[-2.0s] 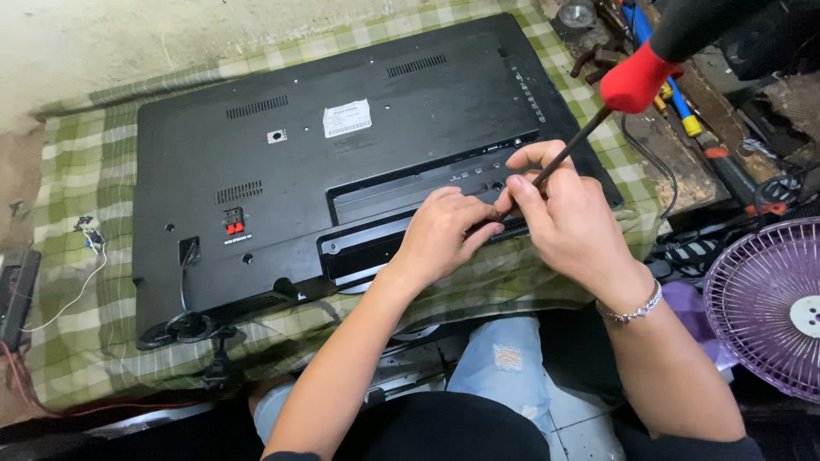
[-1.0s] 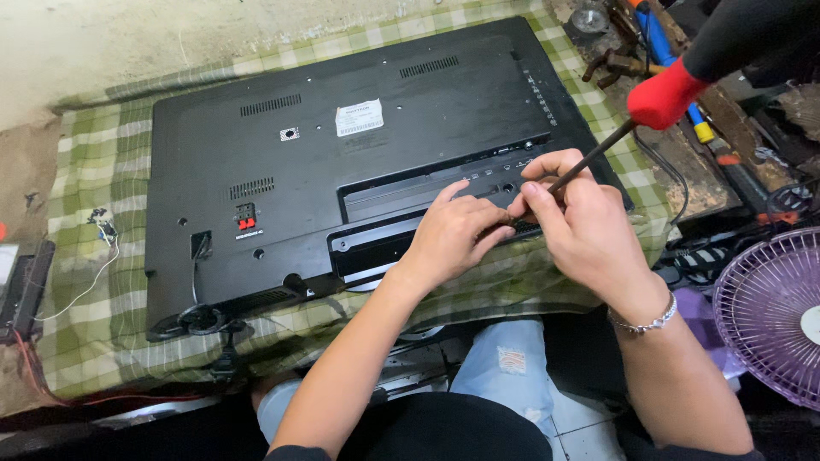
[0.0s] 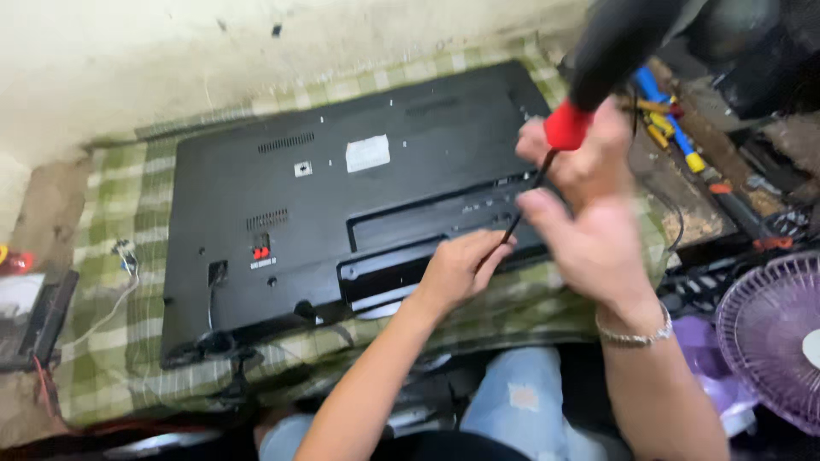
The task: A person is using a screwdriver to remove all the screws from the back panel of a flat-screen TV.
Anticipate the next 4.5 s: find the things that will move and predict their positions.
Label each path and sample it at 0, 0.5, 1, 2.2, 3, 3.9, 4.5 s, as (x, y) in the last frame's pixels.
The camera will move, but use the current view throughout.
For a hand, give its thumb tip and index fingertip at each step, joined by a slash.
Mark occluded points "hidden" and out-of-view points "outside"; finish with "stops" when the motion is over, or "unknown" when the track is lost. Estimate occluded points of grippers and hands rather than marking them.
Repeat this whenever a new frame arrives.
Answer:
long screwdriver with red and black handle: (553, 151) (552, 161) (549, 174) (550, 151) (594, 154) (601, 66) (554, 87)
left hand: (507, 250)/(511, 245) (507, 252)/(491, 255) (508, 255)/(515, 231) (508, 257)/(502, 249) (487, 269)/(490, 243) (90, 232)/(79, 250) (111, 257)/(102, 271)
right hand: (538, 189)/(585, 113) (561, 104)/(520, 150) (596, 151)/(520, 153) (537, 189)/(542, 175) (569, 190)/(554, 157) (549, 94)/(549, 91) (510, 106)/(509, 107)

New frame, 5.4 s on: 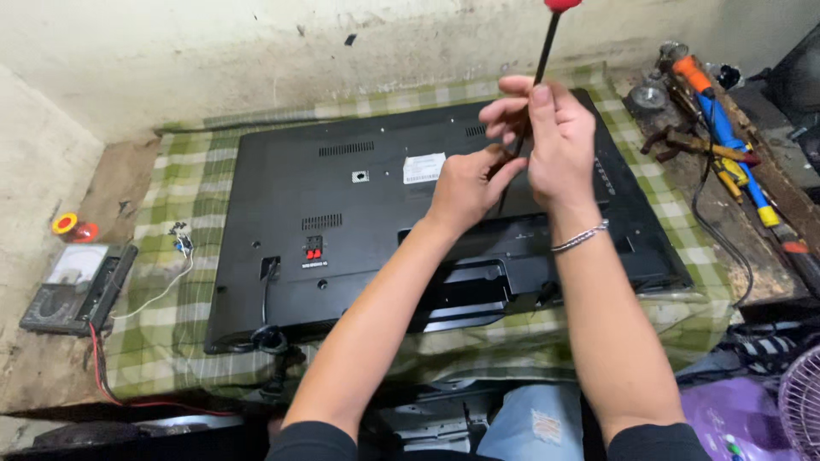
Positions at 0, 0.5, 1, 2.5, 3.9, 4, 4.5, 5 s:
long screwdriver with red and black handle: (543, 61) (555, 72) (566, 70) hidden (771, 138) (742, 113) (757, 89) (729, 74)
left hand: (520, 164)/(509, 162) (523, 177)/(506, 172) (502, 213)/(502, 207) (160, 233)/(149, 230) (562, 247)/(592, 233) (593, 230)/(613, 210) (611, 215)/(604, 220) (631, 207)/(593, 216)
right hand: (543, 84)/(515, 86) (545, 97)/(539, 92) (530, 116)/(537, 77) unknown

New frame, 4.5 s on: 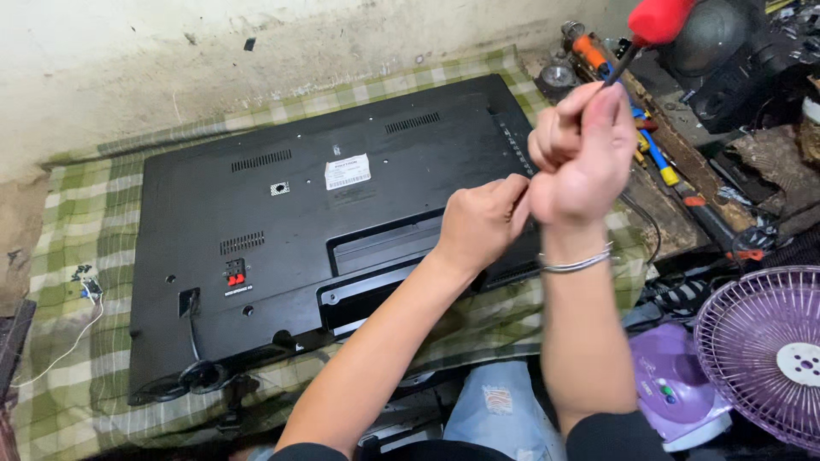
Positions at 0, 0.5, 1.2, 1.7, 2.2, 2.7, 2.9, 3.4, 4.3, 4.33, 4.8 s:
long screwdriver with red and black handle: (618, 72) (587, 62) (622, 118) (583, 72) (554, 83) (613, 100) (565, 84) (563, 95) (582, 100) (573, 95) (566, 107)
left hand: (520, 201)/(514, 207) (534, 193)/(502, 205) (524, 212)/(532, 204) (515, 207)/(522, 199) (510, 208)/(503, 209) (523, 217)/(530, 193) (511, 211)/(526, 187) (515, 211)/(523, 201) (522, 208)/(533, 196) (522, 205)/(528, 198) (516, 210)/(515, 194)
right hand: (619, 97)/(576, 121) outside (739, 23)/(652, 68) (644, 19)/(575, 81) (615, 14)/(534, 73) (667, 43)/(596, 81) (647, 24)/(580, 33) (646, 51)/(571, 42) (650, 62)/(573, 89) (648, 61)/(576, 77) (583, 120)/(541, 150)

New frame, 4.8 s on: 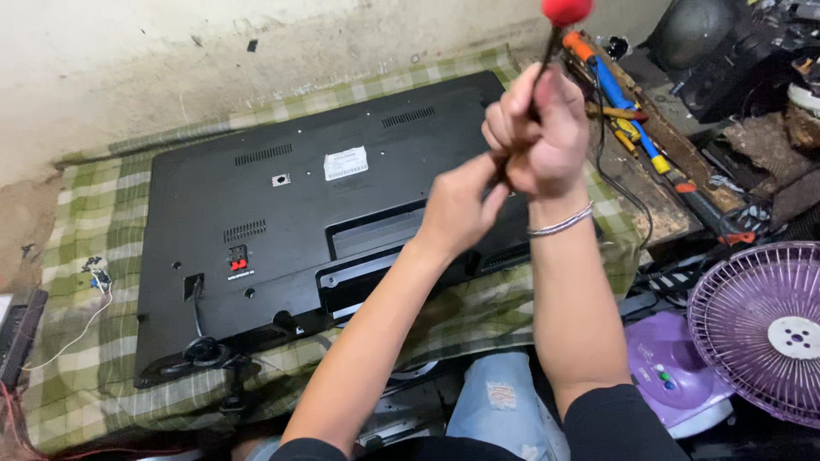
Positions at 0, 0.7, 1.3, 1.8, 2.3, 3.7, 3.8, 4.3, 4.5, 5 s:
long screwdriver with red and black handle: (543, 70) (535, 73) (533, 70) (570, 69) (577, 69) hidden hidden (779, 144) (775, 131) (759, 122)
left hand: (504, 180)/(503, 163) (507, 187)/(509, 165) (499, 193)/(496, 182) (478, 214)/(490, 201) (488, 224)/(489, 209) (176, 187)/(170, 177) (81, 248)/(87, 249) (282, 107)/(264, 95) (539, 169)/(540, 147) (638, 216)/(627, 216)
right hand: (553, 72)/(518, 107) (542, 66)/(513, 97) (551, 71)/(502, 68) (557, 83)/(549, 61) (593, 56)/(564, 29) unknown

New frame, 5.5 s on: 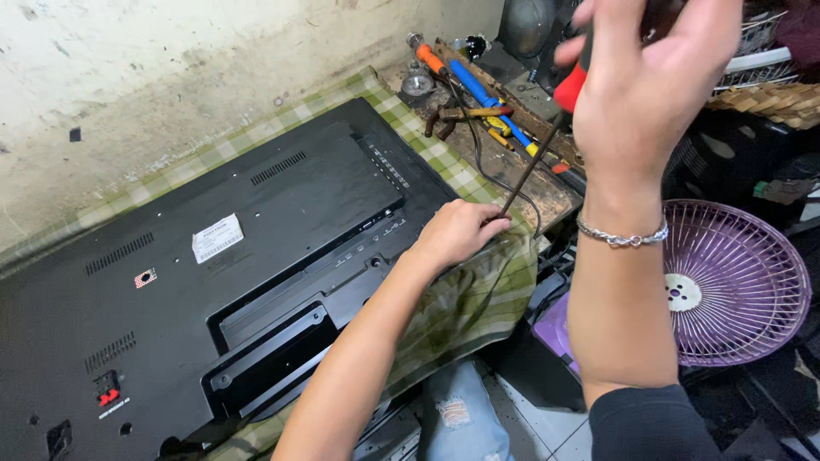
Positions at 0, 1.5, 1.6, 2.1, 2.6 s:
long screwdriver with red and black handle: (556, 128) (549, 111) (547, 111) (552, 113) (539, 112)
left hand: (508, 222)/(503, 222) (515, 194)/(520, 179) (515, 193)/(513, 186) (510, 206)/(514, 192) (508, 207)/(510, 192)
right hand: outside (576, 58)/(526, 103) (584, 73)/(523, 93) (559, 118)/(517, 128) (551, 119)/(519, 132)

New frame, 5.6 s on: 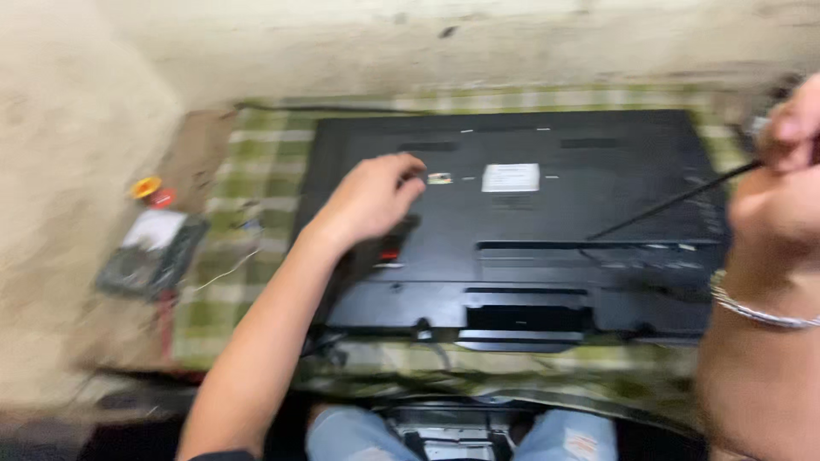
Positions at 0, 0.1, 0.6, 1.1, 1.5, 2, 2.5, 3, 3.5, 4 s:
long screwdriver with red and black handle: (730, 175) (797, 188) outside outside outside outside outside outside outside outside
left hand: (417, 182)/(423, 171) (491, 206)/(496, 193) (677, 227)/(717, 206) (660, 212)/(707, 192) (661, 211)/(703, 190) (790, 144)/(808, 132) (772, 150)/(809, 118) (769, 154)/(750, 151) (751, 165)/(731, 160) (689, 203)/(681, 195)
right hand: (798, 124)/(798, 142) outside outside outside outside outside outside outside outside outside

